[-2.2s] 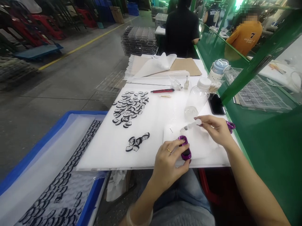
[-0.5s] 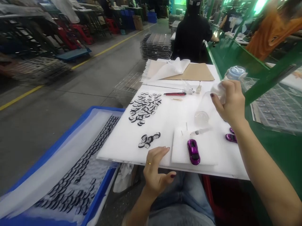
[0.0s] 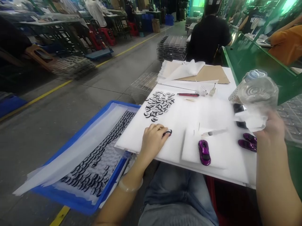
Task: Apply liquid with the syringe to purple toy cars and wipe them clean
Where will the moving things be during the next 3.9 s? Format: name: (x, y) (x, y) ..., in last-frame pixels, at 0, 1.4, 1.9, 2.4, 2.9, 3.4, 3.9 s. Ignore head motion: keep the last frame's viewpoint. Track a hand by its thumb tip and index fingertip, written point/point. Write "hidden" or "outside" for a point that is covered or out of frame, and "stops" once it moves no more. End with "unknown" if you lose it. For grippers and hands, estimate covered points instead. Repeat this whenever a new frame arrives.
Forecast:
white wiping cloth: (251, 120) (280, 119) (207, 169) (253, 171) (226, 160) (219, 159) (218, 159)
clear bottle with white cap: (257, 94) (240, 114) stops
small black-edged car window piece: (168, 132) (198, 160) (201, 166) (204, 162) (207, 155) (206, 156) hidden
left hand: (168, 133)/(169, 130) (196, 161)/(201, 159) (199, 167)/(202, 162) (203, 167)/(202, 160) (209, 158)/(209, 153) (208, 159)/(208, 151) (203, 154)/(206, 149)
right hand: (265, 104)/(258, 107) outside/(262, 104) (214, 170)/(208, 168) (243, 166)/(243, 166) (222, 153)/(222, 158) (214, 157)/(212, 159) (212, 157)/(211, 158)

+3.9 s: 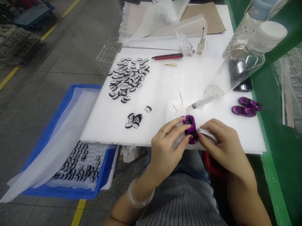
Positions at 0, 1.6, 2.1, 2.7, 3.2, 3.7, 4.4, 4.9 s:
white wiping cloth: (208, 134) hidden (278, 33) (290, 81) (282, 21) (251, 74) (202, 157) (211, 137)
clear bottle with white cap: (241, 65) (241, 65) (240, 68) outside (243, 62) stops
small black-edged car window piece: hidden hidden hidden hidden (160, 127) (180, 147) (185, 147) (193, 137)
left hand: (188, 133)/(191, 126) (145, 109)/(151, 108) (154, 118)/(158, 119) (156, 115)/(158, 117) (158, 128)/(160, 120) (174, 149)/(186, 139) (184, 149)/(187, 138) (197, 139)/(197, 132)

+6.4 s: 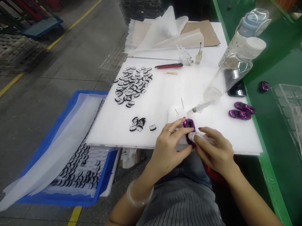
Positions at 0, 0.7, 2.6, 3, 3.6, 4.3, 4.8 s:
clear plastic syringe: (202, 107) (202, 107) (211, 119) (221, 124) (242, 134) (242, 153) (198, 104)
white wiping cloth: (198, 137) (219, 111) (219, 111) (219, 111) (219, 111) (219, 111) (218, 105)
purple toy car: (190, 131) (196, 129) (281, 167) stops
purple toy car: (264, 86) (264, 86) (194, 136) (195, 133) (195, 133) (196, 133) (195, 136)
left hand: (189, 142)/(193, 130) (179, 132)/(182, 122) (197, 146)/(199, 130) (199, 143)/(198, 127) (199, 143)/(198, 127) (203, 143)/(198, 127) (201, 145)/(197, 130)
right hand: (199, 142)/(196, 140) (192, 135)/(199, 122) (202, 116)/(197, 113) unknown

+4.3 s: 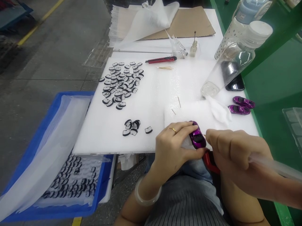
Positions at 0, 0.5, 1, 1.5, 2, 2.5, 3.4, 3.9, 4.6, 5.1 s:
clear plastic syringe: (250, 158) (197, 104) stops
white wiping cloth: (218, 110) (217, 103) (215, 96) (219, 102) (226, 112) (239, 139) (208, 147) (204, 144) (225, 156) (219, 135)
small black-edged car window piece: (149, 130) (149, 130) (149, 130) (148, 128) (185, 135) (188, 140) (191, 143) (188, 141) (192, 142) (197, 136)
left hand: (204, 144)/(198, 128) (202, 146)/(197, 131) (197, 149)/(193, 135) (151, 127)/(151, 126) (185, 140)/(188, 131) (188, 139)/(192, 133) (191, 142)/(192, 135) (194, 140)/(194, 135) (191, 143)/(193, 134) (197, 139)/(199, 132)
right hand: (216, 149)/(247, 168) (236, 79)/(203, 105) (211, 97)/(210, 99) (215, 98)/(213, 100) (229, 104)/(227, 112) (249, 124)/(247, 130) (208, 146)/(201, 145) (200, 144)/(195, 142) (216, 150)/(211, 151) (206, 131)/(203, 132)

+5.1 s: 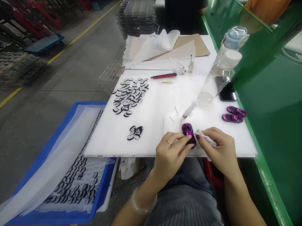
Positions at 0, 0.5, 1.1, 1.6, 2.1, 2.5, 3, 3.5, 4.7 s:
clear plastic syringe: (189, 111) (189, 111) (189, 111) (189, 111) (189, 111) (189, 111) (189, 111) (189, 111) (225, 134)
white wiping cloth: (205, 137) (204, 139) (203, 138) (200, 137) (212, 112) stops
purple toy car: (189, 135) (189, 135) (188, 134) (187, 138) (191, 135) (272, 137) (289, 159) stops
purple toy car: (232, 118) (232, 118) (232, 118) (232, 118) (232, 118) (232, 118) (240, 121) (191, 140) (189, 139)
left hand: (191, 143)/(192, 136) (186, 138)/(190, 132) (187, 139)/(190, 132) (190, 144)/(190, 134) (178, 135)/(186, 126) (186, 138)/(189, 134) (187, 142)/(188, 134) (191, 151)/(190, 126) (191, 148)/(190, 127)
right hand: (199, 136)/(196, 137) (196, 137)/(195, 138) (197, 138)/(198, 142) (203, 136)/(200, 136) (188, 138)/(193, 124) (262, 133)/(279, 127) (232, 121)/(255, 116) (195, 130)/(195, 113) (273, 130)/(223, 145)

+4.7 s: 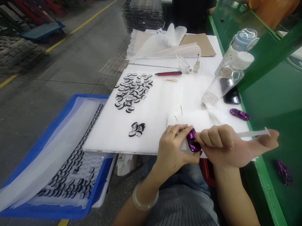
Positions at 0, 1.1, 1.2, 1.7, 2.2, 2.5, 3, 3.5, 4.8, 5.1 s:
clear plastic syringe: (234, 136) (220, 104) (220, 103) (199, 106) stops
white wiping cloth: (215, 116) hidden hidden (213, 107) (213, 107) (217, 111) (221, 120) (258, 151) (190, 163) (191, 161)
small black-edged car window piece: hidden hidden hidden hidden hidden hidden (154, 132) (158, 139) (183, 160) (184, 156)
left hand: (195, 148)/(195, 127) (196, 149)/(194, 128) (195, 149)/(194, 128) (184, 153)/(186, 140) (142, 125)/(142, 123) (134, 122)/(139, 118) (156, 132)/(158, 130) (165, 141)/(163, 135) (183, 161)/(185, 155) (185, 160)/(187, 150)

